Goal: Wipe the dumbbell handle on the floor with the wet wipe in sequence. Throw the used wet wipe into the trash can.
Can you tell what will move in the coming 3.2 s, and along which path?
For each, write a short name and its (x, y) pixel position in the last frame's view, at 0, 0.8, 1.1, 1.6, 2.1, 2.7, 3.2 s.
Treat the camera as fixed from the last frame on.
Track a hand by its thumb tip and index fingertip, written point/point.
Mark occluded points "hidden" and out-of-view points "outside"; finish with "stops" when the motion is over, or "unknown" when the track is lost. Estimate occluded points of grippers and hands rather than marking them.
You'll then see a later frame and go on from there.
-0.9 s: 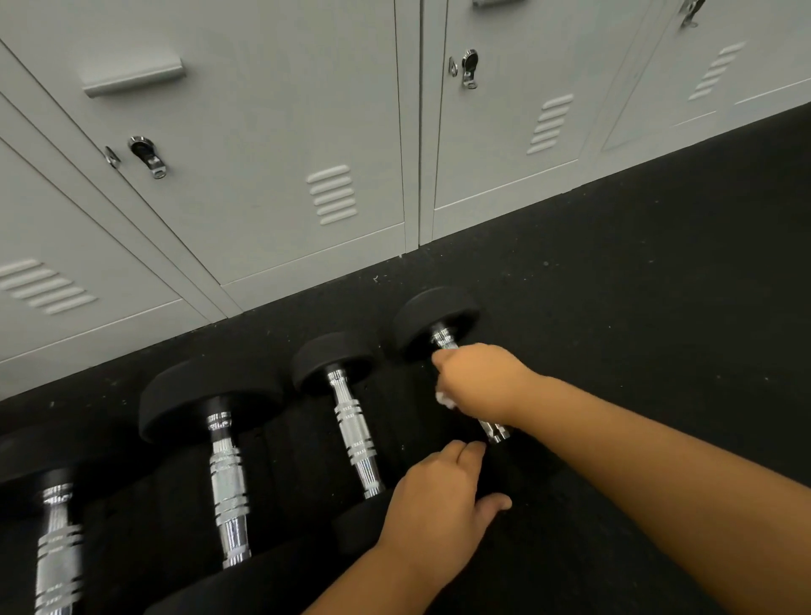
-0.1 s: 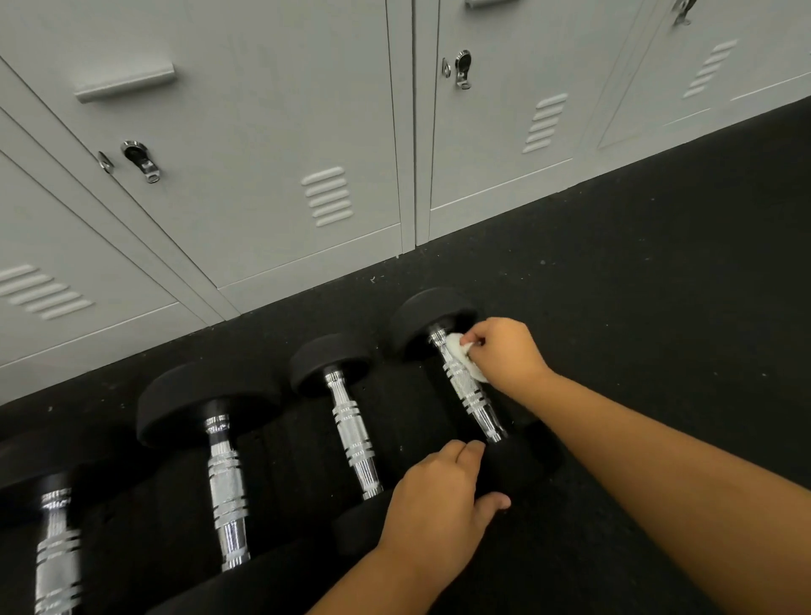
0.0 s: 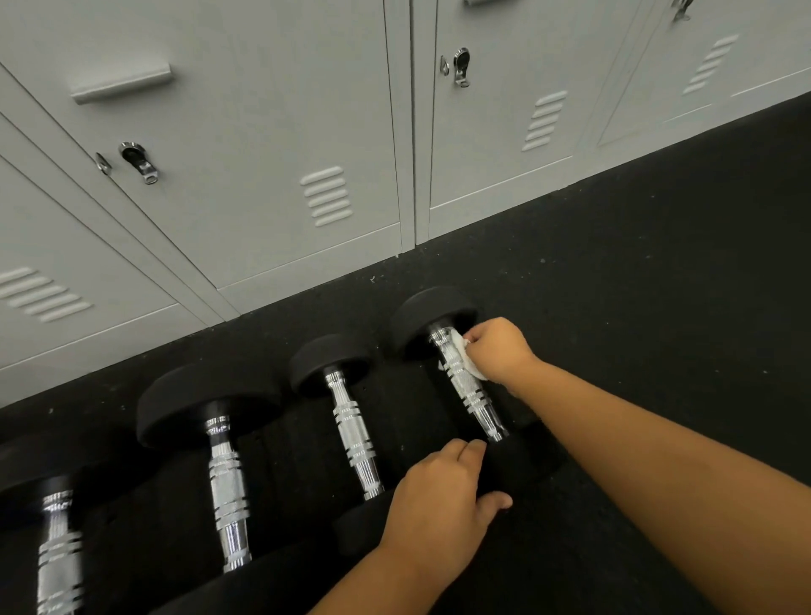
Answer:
white wet wipe: (464, 354) (444, 374) (453, 395) (458, 394) (453, 357) (466, 382) (485, 429)
right hand: (475, 346)/(462, 358) (465, 369)/(444, 373) (486, 396)/(473, 401) (475, 400)/(484, 412) (462, 347)/(454, 337) (466, 363)/(460, 354) (490, 423)/(471, 422)

